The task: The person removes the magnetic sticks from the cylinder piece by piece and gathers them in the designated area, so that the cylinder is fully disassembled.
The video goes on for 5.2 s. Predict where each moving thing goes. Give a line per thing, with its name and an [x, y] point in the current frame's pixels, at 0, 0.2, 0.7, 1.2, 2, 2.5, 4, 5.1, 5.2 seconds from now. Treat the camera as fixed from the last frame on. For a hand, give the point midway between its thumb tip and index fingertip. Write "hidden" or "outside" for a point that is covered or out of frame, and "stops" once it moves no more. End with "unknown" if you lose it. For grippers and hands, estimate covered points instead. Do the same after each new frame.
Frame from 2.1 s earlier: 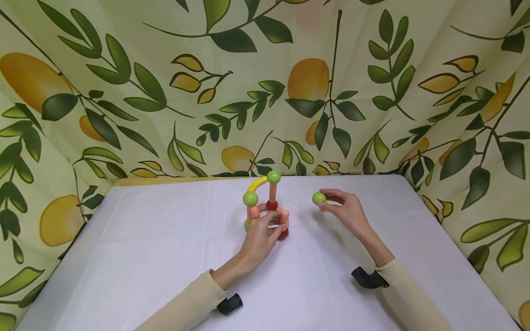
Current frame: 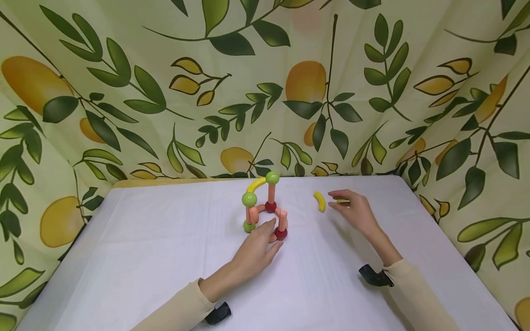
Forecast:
straight pink magnetic stick: [282, 221] [282, 221] [282, 221] [282, 220] [283, 219] [290, 214] [357, 207] [358, 214] [358, 214]
left hand: [282, 233] [282, 242] [284, 255] stops
right hand: [334, 201] [325, 205] [298, 217] [286, 217] [285, 217] [294, 208] [362, 198] [367, 204] [365, 202]

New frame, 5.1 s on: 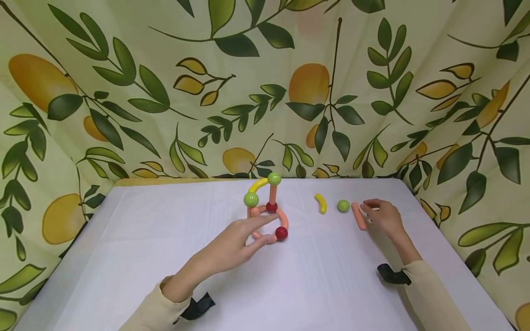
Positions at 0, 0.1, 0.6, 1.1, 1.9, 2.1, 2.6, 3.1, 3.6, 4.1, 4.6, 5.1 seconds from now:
curved pink magnetic stick: [255, 212] [255, 212] [255, 212] [255, 212] [255, 212] [255, 216] [259, 220] [281, 225] stops
green magnetic ball: [251, 200] [251, 200] [251, 200] [251, 200] [251, 200] [251, 201] [253, 207] [273, 218] stops
straight pink magnetic stick: [249, 212] [249, 212] [249, 212] [249, 212] [249, 212] [250, 216] [251, 223] [270, 233] stops
curved yellow magnetic stick: [258, 185] [258, 185] [258, 185] [258, 185] [258, 185] [258, 184] [251, 189] [254, 209] [255, 203] stops
left hand: [279, 229] [271, 219] [242, 203] [226, 193] [244, 209] [244, 212] [245, 221] [260, 236] [260, 232] [266, 226] [279, 222] [282, 222]
right hand: [368, 206] [366, 205] [342, 207] [310, 212] [285, 220] [282, 224] [284, 224] [287, 217] [289, 215] [293, 218] [290, 224] [284, 224]

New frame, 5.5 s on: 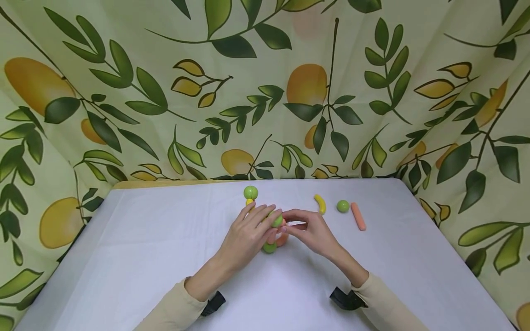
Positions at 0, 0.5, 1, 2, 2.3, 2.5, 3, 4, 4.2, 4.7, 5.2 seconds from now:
curved pink magnetic stick: [283, 226] [288, 218] [310, 222] [335, 227] stops
curved yellow magnetic stick: [250, 201] [250, 201] [250, 201] [250, 201] [250, 201] [250, 201] [250, 201] [250, 201] [251, 216] stops
left hand: [281, 223] [279, 224] [278, 224] [278, 223] [279, 223] [277, 221] [236, 196] [251, 213] stops
right hand: [282, 224] [289, 217] [311, 214] [338, 219] [339, 217] [341, 215] [326, 212] [293, 217] [286, 219] [274, 221] [271, 224]

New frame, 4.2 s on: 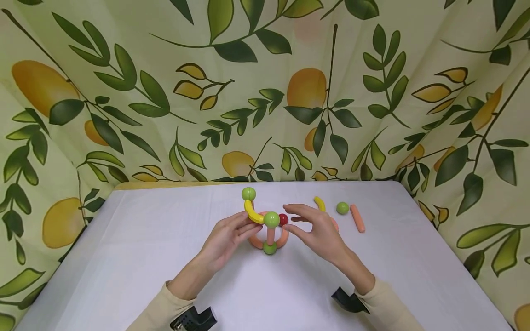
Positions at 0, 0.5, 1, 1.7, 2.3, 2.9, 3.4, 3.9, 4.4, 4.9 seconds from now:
left hand: [254, 214] [256, 216] [255, 215] [255, 216] [255, 220] [249, 215] [264, 244] [275, 275] [277, 265] [278, 264]
right hand: [286, 220] [274, 221] stops

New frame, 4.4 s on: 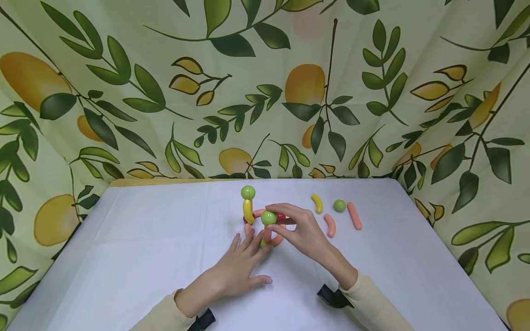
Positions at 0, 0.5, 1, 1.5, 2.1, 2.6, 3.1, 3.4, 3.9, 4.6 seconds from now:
green magnetic ball: [268, 218] [269, 217] [271, 216] [276, 213] [279, 214] [289, 208] [318, 205] [334, 202] [360, 203] [364, 210]
right hand: [268, 221] [269, 220] [272, 217] [278, 213] [282, 211] [294, 208] [322, 203] [339, 201] [367, 202] [371, 207]

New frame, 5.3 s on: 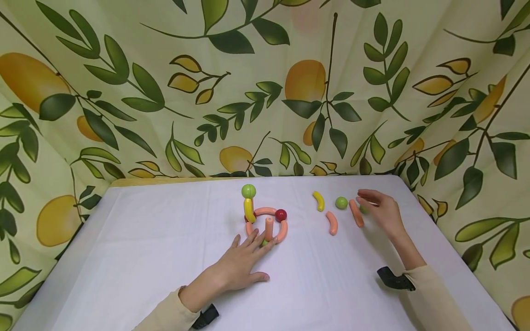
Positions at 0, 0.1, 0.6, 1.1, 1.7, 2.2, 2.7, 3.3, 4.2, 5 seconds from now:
straight pink magnetic stick: [269, 229] [269, 229] [269, 229] [269, 229] [268, 229] [269, 228] [273, 224] [290, 212] [355, 218] [378, 230]
right hand: [363, 196] [355, 198] [312, 213] [279, 221] [270, 224] [272, 222] [277, 216] [298, 199] [361, 205] [385, 218]

